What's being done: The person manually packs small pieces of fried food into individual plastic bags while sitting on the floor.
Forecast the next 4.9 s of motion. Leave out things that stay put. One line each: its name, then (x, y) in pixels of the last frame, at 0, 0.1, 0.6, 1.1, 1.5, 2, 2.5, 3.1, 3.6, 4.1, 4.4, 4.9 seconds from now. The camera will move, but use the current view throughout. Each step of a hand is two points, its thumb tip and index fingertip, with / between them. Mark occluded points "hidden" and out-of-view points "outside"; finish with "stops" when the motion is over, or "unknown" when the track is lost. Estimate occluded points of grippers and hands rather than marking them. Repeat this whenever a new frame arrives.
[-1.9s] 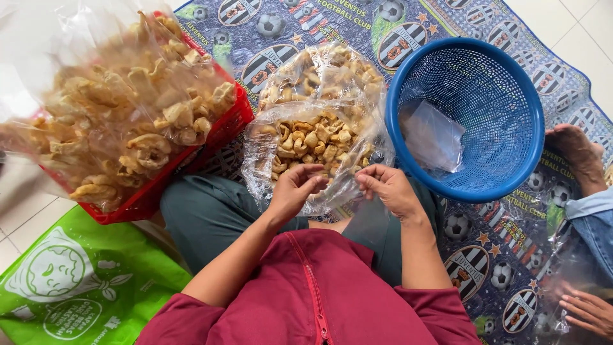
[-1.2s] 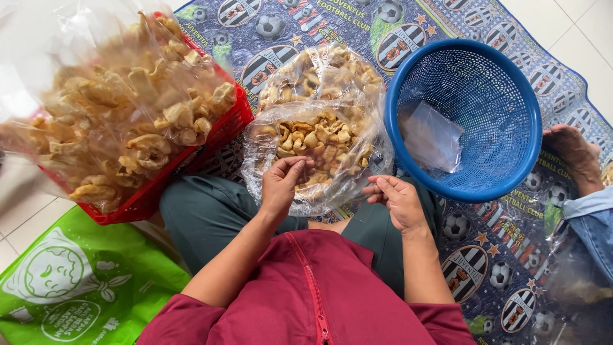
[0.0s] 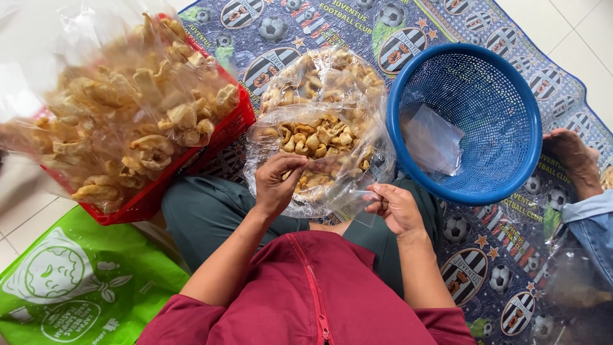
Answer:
small clear plastic bag: (324, 170) (326, 173) (301, 144) (306, 146) (313, 163) (314, 168) (308, 192) (298, 194) (298, 194) (306, 189) (317, 169) (328, 154)
small clear plastic bag: (352, 201) (355, 201) (382, 221) (394, 203) stops
left hand: (306, 163)/(305, 161) (310, 163)/(307, 161) (262, 137)/(259, 137) (267, 141)/(264, 140) (279, 146)/(275, 145) (295, 163)/(271, 143) (329, 171)/(330, 165) (329, 174)/(331, 157) (330, 174)/(330, 156) (331, 170)/(332, 155) (338, 163)/(322, 143) (322, 165)/(320, 166)
right hand: (375, 188)/(370, 187) (376, 189)/(372, 188) (413, 219)/(412, 216) (428, 218)/(444, 216) (352, 167)/(344, 160) (340, 163)/(344, 174) (318, 183)/(326, 187) (330, 178)/(326, 186) (331, 176)/(326, 179) (328, 180)/(328, 177) (332, 172)/(335, 169) (341, 161)/(342, 166)

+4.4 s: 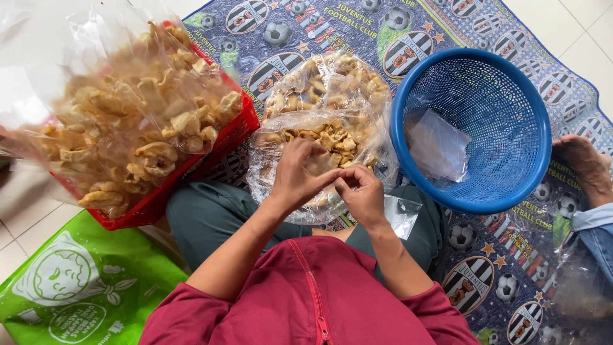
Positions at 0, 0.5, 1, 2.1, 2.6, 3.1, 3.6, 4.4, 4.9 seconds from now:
small clear plastic bag: (321, 177) (331, 161) (332, 162) (326, 167) (311, 189) (310, 190) (304, 185) (286, 164) (287, 165)
left hand: (341, 171)/(325, 151) (325, 173)/(323, 173) (328, 181)/(323, 183) (337, 200)/(337, 200) (294, 160)/(295, 161) (287, 157)/(297, 160) (271, 157)/(289, 156) (239, 141)/(257, 138) (240, 140)/(258, 138)
right hand: (336, 179)/(338, 177) (345, 169)/(345, 174) (339, 181)/(334, 170) (326, 191)/(334, 160) (303, 223)/(303, 185) (299, 235)/(296, 190) (299, 234)/(294, 185) (343, 117)/(350, 117) (339, 115)/(343, 116)

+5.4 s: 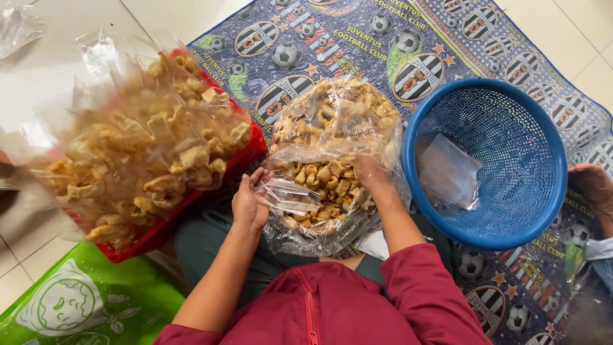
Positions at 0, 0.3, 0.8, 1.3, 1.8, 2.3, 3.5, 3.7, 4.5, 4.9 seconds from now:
oblong fried snack piece: hidden (337, 186) (312, 202) (288, 190) (270, 192) (275, 189) (281, 198) (284, 201) (276, 196) (276, 193)
small fried snack piece: hidden hidden hidden hidden hidden (332, 200) (302, 215) (297, 218) (284, 203) (283, 199)
curved fried snack piece: hidden hidden hidden hidden hidden hidden hidden hidden (322, 213) (340, 188)
left hand: (245, 175)/(262, 169) (234, 182)/(252, 173) (239, 182)/(256, 174) (239, 188)/(255, 180) (229, 189)/(246, 180) (234, 187)/(250, 178) (243, 187)/(260, 178) (246, 186)/(262, 177) (237, 187)/(254, 177) (238, 186)/(254, 177)
right hand: (353, 168)/(351, 162) (328, 191)/(339, 169) (314, 211)/(319, 194) (335, 190)/(333, 182) (308, 187)/(315, 177) (329, 202)/(329, 197) (304, 214)/(303, 209) (312, 216)/(303, 212) (325, 215)/(326, 212) (350, 200)/(358, 196)

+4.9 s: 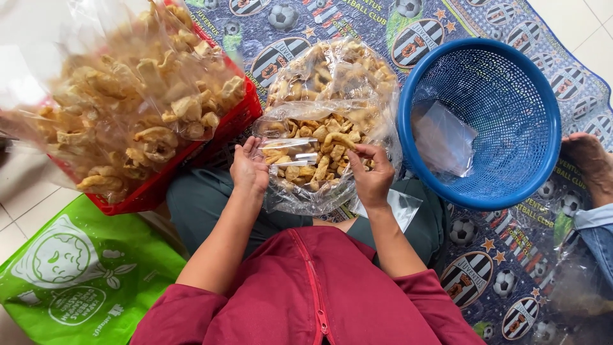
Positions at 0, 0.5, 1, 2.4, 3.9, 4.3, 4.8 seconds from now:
small clear plastic bag: (289, 153) (297, 160) (300, 156) (301, 160) (281, 147) (281, 145) (299, 150)
oblong fried snack piece: (274, 154) (283, 153) (283, 141) hidden (265, 137) (264, 135) hidden
curved fried snack piece: (339, 140) (309, 165) (310, 158) (298, 157) hidden hidden hidden
left hand: (236, 147)/(252, 138) (244, 137)/(261, 130) (263, 135)/(266, 123) (285, 142)/(278, 131) (254, 136)/(260, 129) (251, 136)/(258, 132) (271, 142)/(279, 136)
right hand: (348, 152)/(357, 147) (316, 164)/(325, 153) (322, 161)/(324, 149) (318, 177)/(305, 163) (310, 174)/(313, 168) (318, 159)/(318, 154) (320, 157)/(321, 154)

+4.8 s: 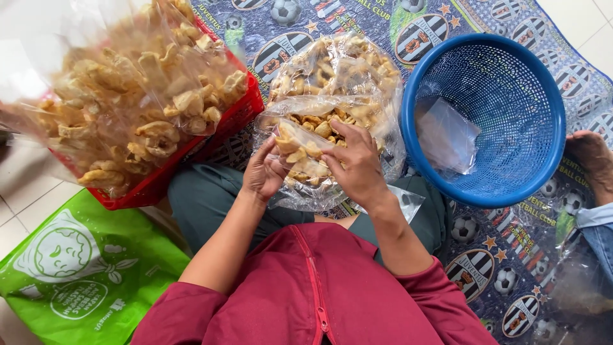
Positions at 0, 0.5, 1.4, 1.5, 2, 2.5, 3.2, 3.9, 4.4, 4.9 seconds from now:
small clear plastic bag: (302, 147) (307, 149) (312, 157) (314, 157) (316, 160) (317, 163) (303, 172) (284, 100) (279, 30) (227, 52)
left hand: (273, 138)/(281, 133) (281, 145)/(289, 140) (302, 165)/(305, 143) (303, 165)/(305, 144) (310, 168)/(311, 148) (305, 164)/(304, 145) (317, 180)/(318, 159) (260, 86)/(270, 86) (247, 95)/(244, 77) (242, 102)/(238, 78)
right hand: (323, 154)/(324, 151) (322, 149)/(329, 143) (325, 161)/(328, 146) (325, 166)/(329, 147) (332, 160)/(334, 152) (350, 151)/(334, 144) (319, 167)/(316, 167) (286, 122)/(296, 112) (259, 57)/(280, 57) (231, 72)/(248, 68)

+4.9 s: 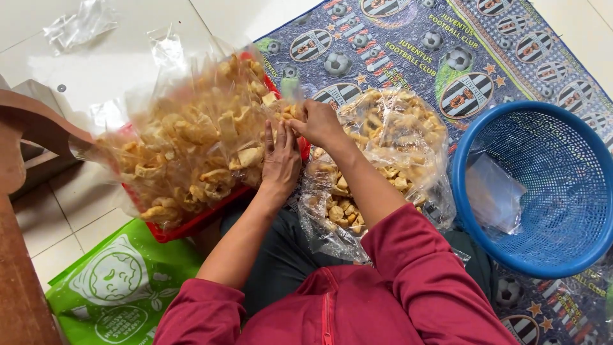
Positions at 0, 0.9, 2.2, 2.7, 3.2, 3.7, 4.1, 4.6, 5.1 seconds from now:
small clear plastic bag: (287, 108) (285, 121) (286, 128) stops
small clear plastic bag: (458, 255) (458, 255) (425, 262) (416, 236) (398, 235) (394, 237) (391, 234) (385, 237) (388, 238)
left hand: (295, 152)/(294, 131) (292, 154)/(292, 142) (358, 214)/(357, 210) (390, 239)/(386, 220) (372, 216)/(373, 208) (377, 225)/(374, 219) (384, 231)/(380, 218) (381, 215)/(370, 228) (383, 224)/(374, 226)
right hand: (289, 126)/(303, 122) (295, 138)/(299, 135) (437, 264)/(443, 242) (438, 255)/(440, 248) (422, 245)/(422, 235) (413, 244)/(412, 237) (404, 241)/(403, 235) (392, 248)/(392, 243) (396, 242)/(394, 238)

